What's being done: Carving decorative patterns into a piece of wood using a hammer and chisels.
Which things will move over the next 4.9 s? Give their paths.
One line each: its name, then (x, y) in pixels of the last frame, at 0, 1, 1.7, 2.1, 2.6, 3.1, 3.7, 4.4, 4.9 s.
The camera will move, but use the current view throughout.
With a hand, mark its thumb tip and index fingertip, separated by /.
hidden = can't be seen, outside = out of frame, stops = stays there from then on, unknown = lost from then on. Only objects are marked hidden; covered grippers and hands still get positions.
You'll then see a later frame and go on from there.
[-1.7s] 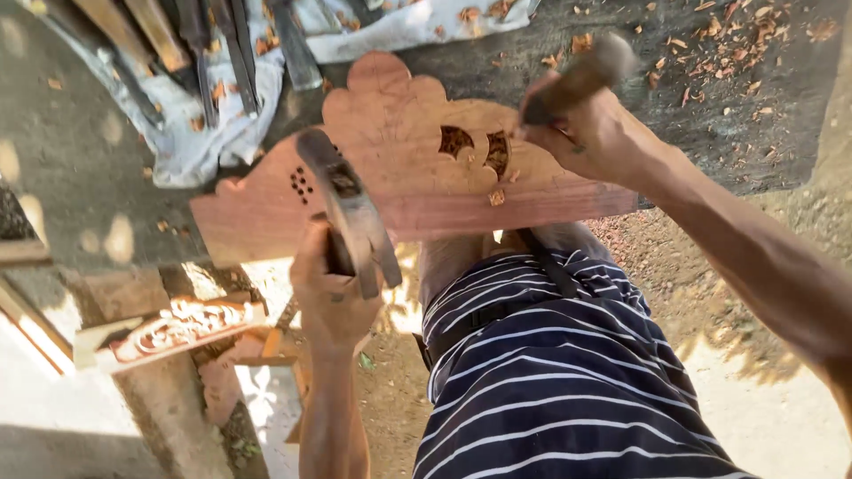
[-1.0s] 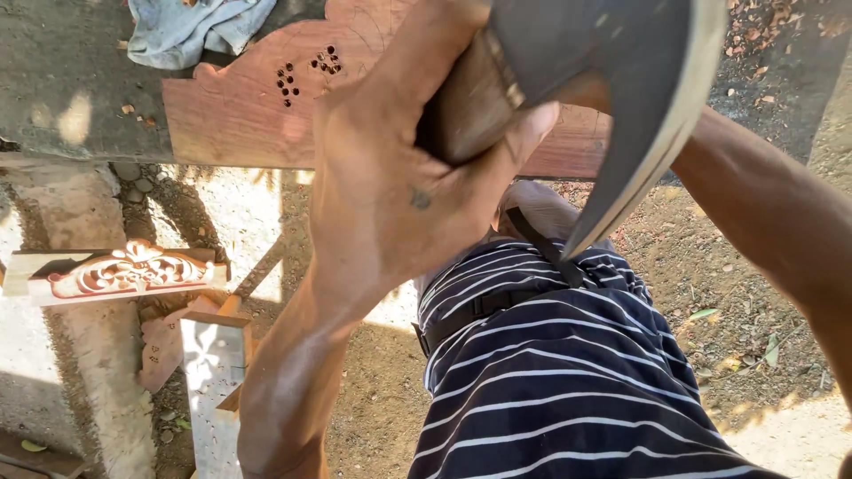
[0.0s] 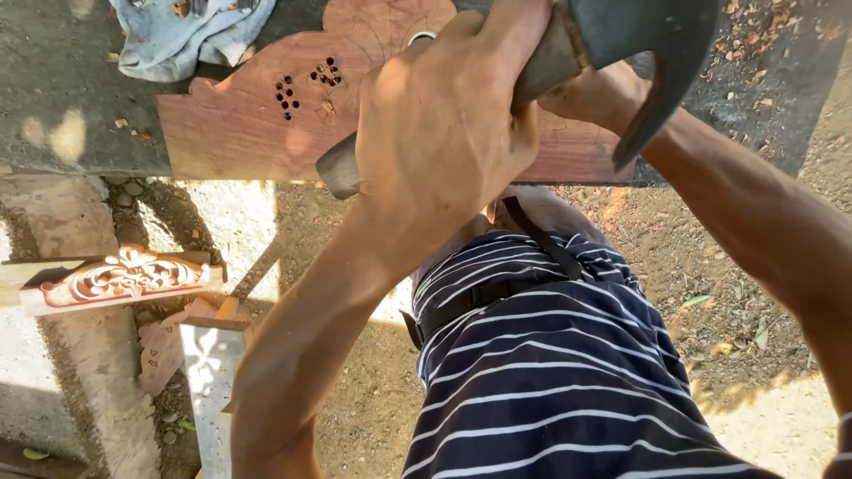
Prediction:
claw hammer: (546, 67) (539, 20) (364, 139) (368, 161) (366, 150) (337, 124) (364, 154) (369, 155) (369, 159)
dark-handled narrow gouge: hidden hidden (482, 122) outside outside stops
left hand: (523, 81)/outside (535, 40)/outside (387, 149)/(352, 137) (384, 168)/(353, 156) (382, 158)/(356, 149) (360, 133)/(327, 123) (382, 163)/(352, 148) (384, 172)/(358, 153) (389, 173)/(358, 159)
right hand: (517, 79)/(516, 66) (517, 100)/(527, 85) (495, 105)/(495, 77) outside (466, 146)/(459, 106) unknown

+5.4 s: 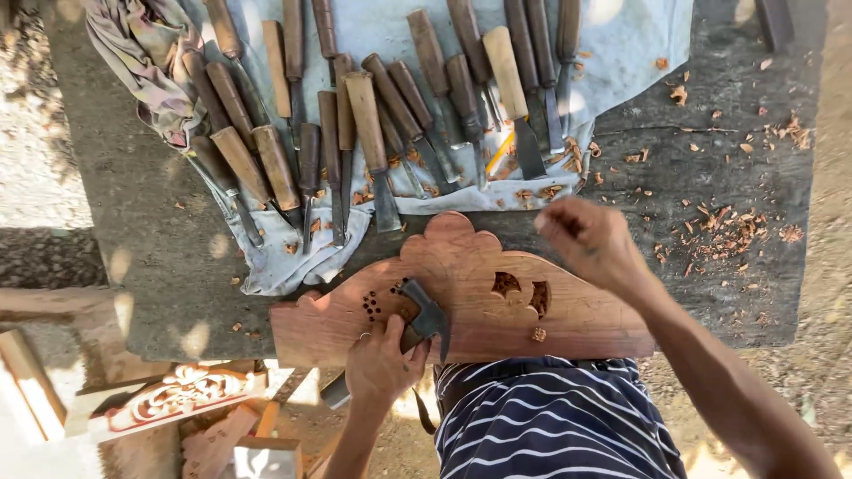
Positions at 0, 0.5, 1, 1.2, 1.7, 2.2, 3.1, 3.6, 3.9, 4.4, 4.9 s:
claw hammer: (406, 335) (410, 343) (411, 334) (412, 335) (403, 328) (398, 324) (447, 385) (442, 397) (484, 367) (454, 416) (410, 350)
brown-handled wide chisel: (426, 126) (426, 126) (426, 126) (441, 134) (547, 299) (537, 388) (522, 303) (533, 306) (527, 306) (515, 295) (462, 247)
left hand: (425, 342)/(400, 333) (422, 350)/(401, 332) (419, 344)/(401, 324) (416, 346)/(399, 328) (419, 333)/(397, 318) (416, 336)/(393, 329) (469, 378)/(446, 370) (448, 388)/(428, 384) (484, 367)/(473, 374) (480, 368)/(477, 355) (440, 358)/(435, 364)
right hand: (542, 226)/(543, 220) (433, 131)/(431, 106) (428, 136)/(433, 105) (438, 136)/(448, 138) (541, 318)/(541, 279) (552, 400)/(521, 363) (526, 335)/(517, 325) (534, 287)/(531, 315) (526, 291)/(525, 314) (516, 279)/(510, 299) (469, 289)/(464, 303)

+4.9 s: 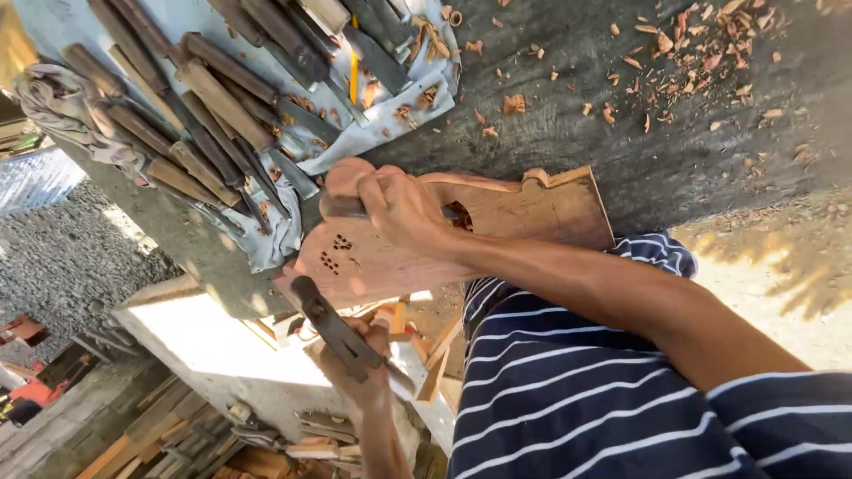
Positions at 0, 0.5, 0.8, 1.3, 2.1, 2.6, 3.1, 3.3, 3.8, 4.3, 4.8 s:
claw hammer: (343, 339) (343, 311) (347, 304) (371, 287) (370, 286) (355, 294) (362, 297) (364, 297) (379, 379) (399, 388) (395, 348)
brown-handled wide chisel: (379, 209) (452, 293) (498, 301) (504, 283) (556, 216) (487, 244) (495, 258) (496, 262) (489, 272) (498, 275) (489, 271)
left hand: (380, 332)/(374, 341) (367, 318)/(365, 325) (364, 309)/(364, 312) (382, 293)/(372, 298) (376, 297)/(362, 291) (359, 310)/(353, 291) (364, 311)/(358, 295) (366, 312)/(360, 298) (377, 371)/(372, 361) (400, 372)/(396, 360) (396, 350)/(392, 341)
right hand: (391, 257)/(400, 266) (399, 299)/(426, 296) (441, 290)/(468, 240) (452, 273)/(491, 246) (510, 208)/(542, 197) (457, 224)/(478, 216) (470, 228)/(487, 231) (471, 231)/(486, 232) (476, 236)/(487, 242) stops

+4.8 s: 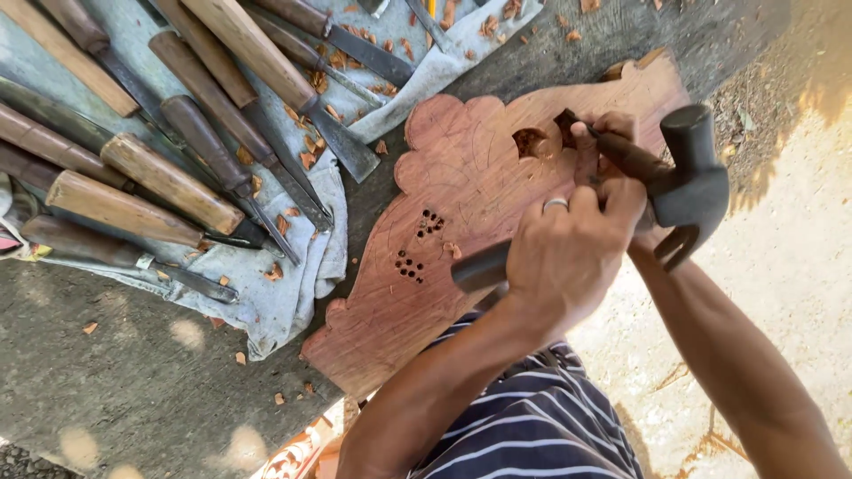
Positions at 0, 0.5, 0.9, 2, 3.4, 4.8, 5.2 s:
claw hammer: (632, 220) (659, 260) (657, 253) (680, 128) (450, 214) (598, 239) (700, 222)
brown-handled wide chisel: (619, 150) (621, 153) (613, 144) hidden (729, 17) (669, 95) (658, 140)
left hand: (630, 226)/(627, 208) (640, 247)/(637, 219) (634, 239)/(626, 220) (654, 153)/(664, 102) (462, 237)/(451, 230) (596, 256)/(585, 230) (691, 207)/(683, 205)
right hand: (583, 130)/(605, 127) (582, 126)/(597, 129) (581, 124)/(601, 122) (569, 110)/(578, 94) outside/(703, 26) (624, 81)/(637, 82) (627, 102)/(643, 103)

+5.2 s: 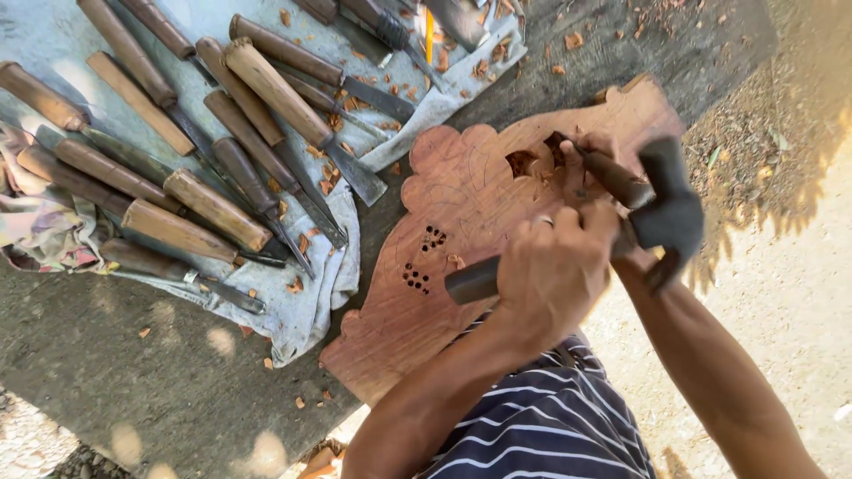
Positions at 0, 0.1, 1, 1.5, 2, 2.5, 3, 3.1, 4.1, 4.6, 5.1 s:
claw hammer: (612, 239) (635, 256) (662, 297) (616, 236) (612, 247) (617, 355) (616, 277) (603, 252) (452, 249) (431, 270) (432, 272)
brown-handled wide chisel: (603, 169) (610, 160) (614, 157) (606, 167) (595, 146) (615, 159) (605, 167) (601, 162) (648, 34) (640, 188) (663, 187)
left hand: (604, 227)/(597, 226) (616, 237)/(606, 233) (632, 284)/(629, 265) (622, 236)/(600, 220) (585, 248)/(591, 226) (606, 345)/(599, 333) (584, 250)/(574, 240) (588, 235)/(585, 225) (479, 251)/(458, 256) (459, 269)/(441, 277) (454, 264)/(437, 276)
right hand: (572, 138)/(586, 138) (572, 139)/(587, 139) (570, 139)/(590, 139) (563, 141)/(578, 144) (555, 141)/(568, 134) (570, 144)/(585, 141) (562, 152)/(570, 149) (562, 151)/(570, 146) (611, 39)/(612, 55) (627, 207)/(596, 137) (655, 219)/(632, 191)

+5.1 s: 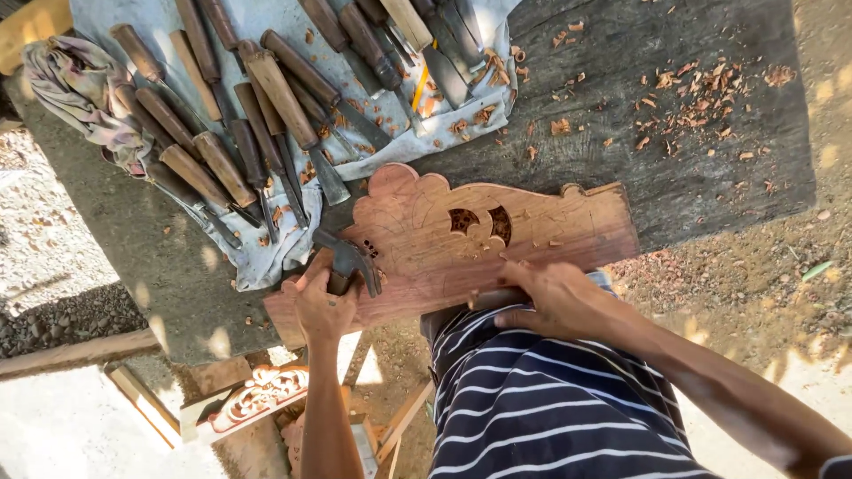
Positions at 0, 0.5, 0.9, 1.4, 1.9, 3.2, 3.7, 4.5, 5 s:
claw hammer: (342, 273) (345, 269) (395, 207) (455, 18) (466, 40) (476, 70) (482, 101) (442, 112) (462, 66)
brown-handled wide chisel: (526, 294) (532, 164) (490, 160) (497, 159) (496, 153) (494, 187) (493, 199) (529, 165) (499, 155)
left hand: (361, 274)/(347, 277) (362, 276)/(351, 270) (406, 217)/(394, 193) (473, 57)/outside (449, 103)/(480, 15) (462, 122)/(487, 14) (453, 101)/(477, 20) (437, 144)/(443, 51) (450, 103)/outside
right hand: (496, 317)/(506, 284) (567, 115)/(518, 184) (511, 117)/(482, 174) (520, 112)/(486, 164) (517, 110)/(489, 168) (495, 132)/(481, 169) (485, 132)/(477, 167) (534, 137)/(522, 187) (510, 104)/(483, 156)

